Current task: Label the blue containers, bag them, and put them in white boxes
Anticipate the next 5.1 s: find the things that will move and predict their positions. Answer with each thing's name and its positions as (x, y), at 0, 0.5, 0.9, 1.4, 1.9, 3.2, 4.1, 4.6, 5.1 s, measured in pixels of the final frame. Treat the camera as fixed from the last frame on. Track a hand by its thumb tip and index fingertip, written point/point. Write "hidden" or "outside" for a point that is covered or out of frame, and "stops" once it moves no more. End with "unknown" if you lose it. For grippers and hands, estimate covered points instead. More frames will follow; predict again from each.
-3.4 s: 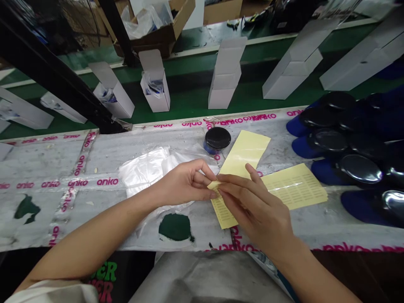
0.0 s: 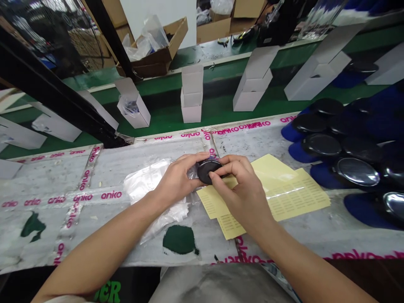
blue container with black lid: (208, 171) (215, 155) (215, 154) (216, 152) (216, 152) (216, 152) (216, 152) (209, 161) (192, 140)
clear plastic bag: hidden (187, 161) (173, 164) (183, 168) (209, 172) (274, 192) (222, 154) (206, 160) (186, 141)
left hand: (210, 180)/(211, 157) (187, 166)/(186, 142) (166, 160)/(166, 139) (185, 175)/(186, 146) (186, 193)/(187, 186) (224, 180)/(210, 182) (210, 165)/(206, 151) (202, 141)/(200, 149) (177, 137)/(178, 143)
right hand: (214, 173)/(219, 176) (209, 165)/(208, 139) (186, 158)/(180, 150) (200, 161)/(194, 162) (242, 158)/(239, 152) unknown

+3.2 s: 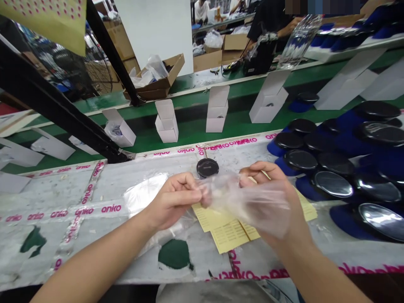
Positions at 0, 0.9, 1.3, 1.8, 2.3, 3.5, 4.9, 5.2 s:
blue container with black lid: (207, 169) (207, 169) (200, 175) (185, 157) hidden hidden (114, 136) (114, 136)
yellow label sheet: (221, 213) (221, 213) (221, 213) (221, 213) (221, 213) (221, 213) (237, 194) (226, 189)
clear plastic bag: (243, 200) (212, 168) (197, 175) (178, 157) (138, 122) hidden (112, 134) (112, 134)
left hand: (208, 192)/(199, 194) (203, 179)/(199, 166) (195, 157)/(195, 163) (172, 154)/(173, 159) (186, 181)/(186, 175) (173, 175)/(177, 166) (199, 211)/(199, 212) (207, 213)/(201, 205)

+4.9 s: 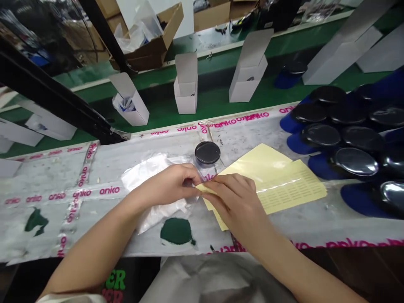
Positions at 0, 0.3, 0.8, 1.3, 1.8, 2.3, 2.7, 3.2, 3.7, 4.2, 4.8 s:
blue container with black lid: (207, 155) (207, 155) (207, 155) (207, 155) (202, 160) (202, 164) (202, 165) (203, 161) (203, 158) (208, 148) (208, 148)
yellow label sheet: (245, 174) (236, 169) (236, 169) (238, 172) (229, 191) stops
left hand: (201, 193)/(201, 194) (210, 194)/(204, 186) (218, 196)/(218, 183) (212, 197)/(212, 190) (206, 176)/(205, 144) (208, 178)/(204, 152) (208, 176)/(204, 153) (180, 158)/(182, 140) (176, 149)/(179, 144) (171, 142)/(165, 141) (180, 159)/(175, 141)
right hand: (208, 191)/(204, 187) (217, 188)/(211, 191) (222, 191)/(217, 192) (224, 186)/(224, 191) (208, 170)/(197, 139) (206, 167)/(207, 173) (207, 166)/(208, 171) (199, 168)/(195, 144) (202, 162)/(193, 146) (184, 150)/(186, 123) (197, 144)/(195, 131)

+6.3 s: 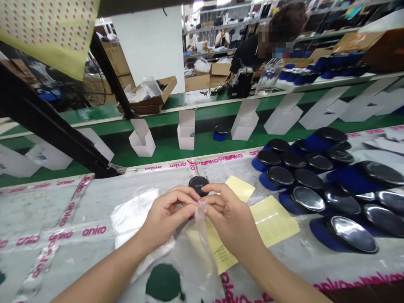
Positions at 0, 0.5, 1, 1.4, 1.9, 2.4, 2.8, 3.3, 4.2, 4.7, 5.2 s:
blue container with black lid: (198, 185) (198, 185) (198, 185) (192, 183) (177, 180) (118, 142) (114, 148) stops
yellow label sheet: (224, 223) (224, 223) (224, 223) (224, 223) (224, 223) (224, 223) (224, 223) (230, 209) (221, 207) (222, 209) (215, 222)
clear plastic bag: (197, 244) (206, 208) (200, 189) (189, 184) (165, 183) (114, 142) (111, 147) stops
left hand: (198, 204)/(197, 208) (192, 191)/(187, 194) (183, 189)/(187, 184) (188, 175)/(183, 172) (165, 168)/(166, 174) (161, 190)/(168, 184) (195, 233)/(189, 217) (202, 226)/(196, 211) (201, 238)/(202, 228) (201, 233)/(198, 225) (199, 239)/(194, 217)
right hand: (200, 201)/(201, 192) (212, 189)/(216, 182) (216, 186)/(212, 180) (191, 185)/(192, 175) (181, 189)/(176, 180) (120, 146)/(119, 136) (140, 155)/(134, 141) (201, 227)/(197, 220) (205, 229)/(201, 230) (201, 223)/(203, 231) (208, 167)/(208, 167)

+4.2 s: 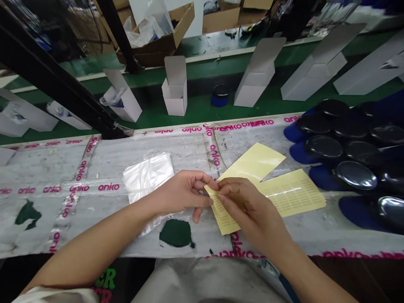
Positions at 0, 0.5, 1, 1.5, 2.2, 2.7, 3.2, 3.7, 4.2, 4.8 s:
blue container with black lid: (220, 95) (220, 95) (220, 95) (200, 97) (195, 145) (202, 163) (200, 161) (199, 162) (199, 154) hidden
yellow label sheet: (243, 175) (245, 177) (234, 190) stops
clear plastic bag: hidden hidden hidden hidden hidden hidden hidden hidden (156, 158) (169, 164)
left hand: (216, 203)/(218, 194) (216, 198)/(213, 191) (215, 204)/(209, 183) (184, 157)/(183, 158) (198, 164)/(185, 134) (200, 172)/(205, 150) (200, 172)/(203, 147) (200, 172)/(202, 147) (171, 144)/(160, 115) (158, 144)/(156, 121)
right hand: (222, 195)/(218, 196) (218, 190)/(219, 197) (234, 129)/(233, 129) (191, 98)/(189, 82) (184, 149)/(185, 118) (211, 164)/(213, 170) (204, 164)/(204, 170) (205, 162)/(205, 167) (206, 149)/(212, 143) (182, 152)/(189, 133)

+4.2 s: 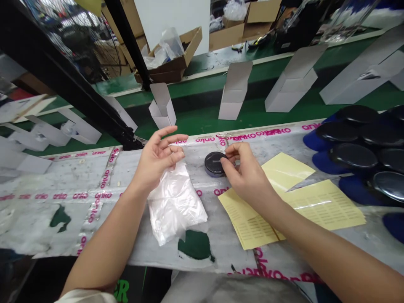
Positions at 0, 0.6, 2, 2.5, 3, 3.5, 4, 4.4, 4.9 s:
blue container with black lid: (215, 164) hidden (216, 162) (216, 162) (216, 162) (214, 158) (198, 147) (125, 112) (121, 115)
clear plastic bag: (177, 168) (182, 178) (260, 191) (231, 175) (227, 167) (217, 165) (184, 150) (114, 111) (116, 111)
left hand: (191, 156)/(180, 129) (182, 156)/(177, 135) (212, 181)/(206, 183) (210, 170)/(202, 159) (199, 167)/(204, 159) (219, 152)/(208, 153) (174, 134)/(177, 142) (170, 148)/(173, 153) (52, 129)/(64, 136)
right hand: (223, 159)/(228, 153) (203, 163)/(208, 145) (234, 178)/(236, 187) (235, 165)/(230, 162) (230, 167)/(229, 156) (215, 157)/(209, 147) (197, 150)/(195, 145) (128, 117)/(127, 108) (136, 131)/(123, 111)

